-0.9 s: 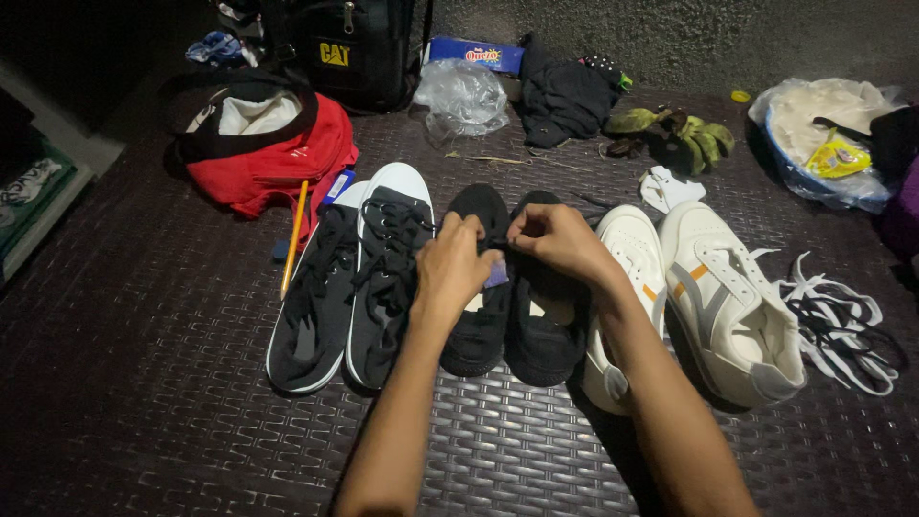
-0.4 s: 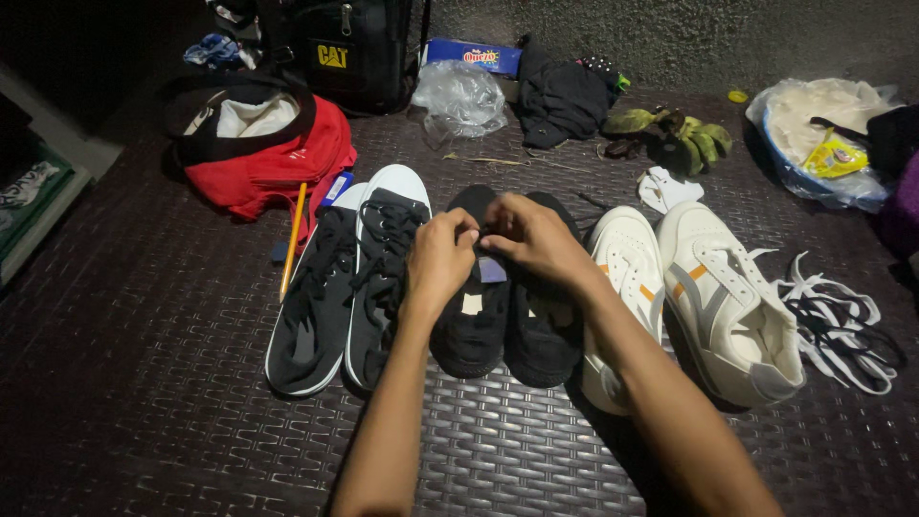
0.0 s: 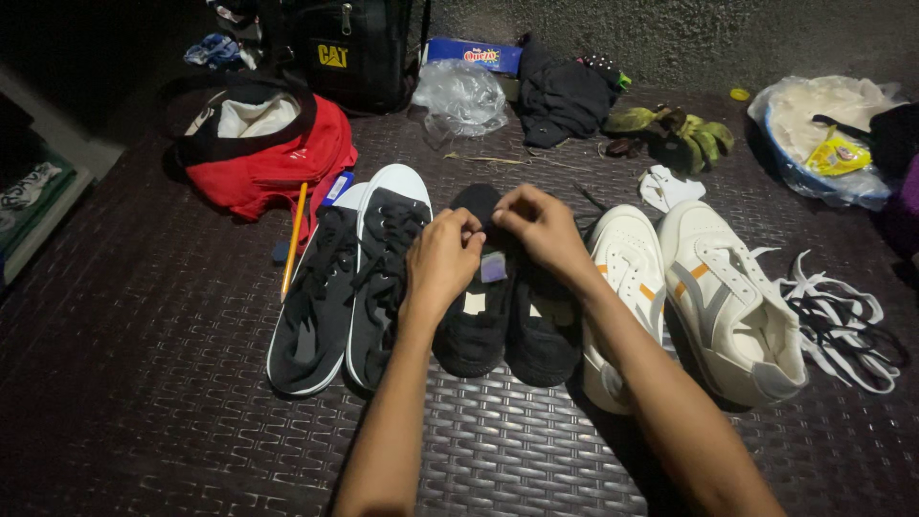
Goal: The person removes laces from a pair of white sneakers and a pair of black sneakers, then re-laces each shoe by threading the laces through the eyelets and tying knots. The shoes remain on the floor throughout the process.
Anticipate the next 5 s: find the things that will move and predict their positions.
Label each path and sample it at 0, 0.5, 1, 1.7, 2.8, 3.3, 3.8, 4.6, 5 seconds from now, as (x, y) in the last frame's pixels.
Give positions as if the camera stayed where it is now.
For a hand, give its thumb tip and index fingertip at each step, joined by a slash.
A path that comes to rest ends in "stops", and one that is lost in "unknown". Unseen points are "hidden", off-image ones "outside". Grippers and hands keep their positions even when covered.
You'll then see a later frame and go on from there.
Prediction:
black shoelace: (492, 228) (481, 226) (512, 212) (522, 197) (524, 193) (522, 228) (488, 232) (486, 228) (496, 226)
left hand: (479, 234)/(474, 230) (477, 228)/(472, 226) (477, 229)/(471, 228) (478, 227)/(472, 227) (477, 227)/(471, 227) (473, 228)/(468, 226) (470, 226)/(473, 214) (466, 222)/(462, 218) (488, 234)/(485, 214)
right hand: (498, 216)/(500, 210) (487, 231)/(485, 212) (525, 188)/(528, 173) (549, 175)/(549, 175) (548, 181)/(547, 177) (571, 171)/(597, 154) (502, 246)/(507, 240) (511, 236)/(518, 244) (512, 235)/(519, 245)

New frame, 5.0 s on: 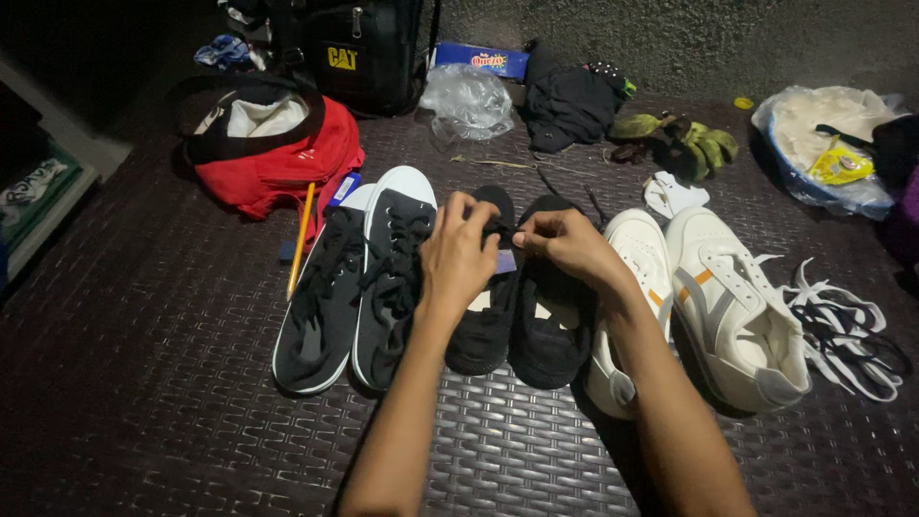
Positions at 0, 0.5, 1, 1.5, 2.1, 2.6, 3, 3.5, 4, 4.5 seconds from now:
black shoelace: (501, 230) (487, 231) (502, 232) (485, 235) (493, 233) (479, 233) (505, 229) (474, 231) (494, 228) (475, 233)
left hand: (494, 238)/(491, 217) (462, 210)/(454, 211) (496, 231)/(492, 225) (461, 205)/(459, 194) (473, 216)/(468, 216) (436, 210)/(440, 187) (494, 229)/(492, 220) (433, 204)/(431, 203) (475, 224)/(469, 197) (437, 210)/(435, 206)

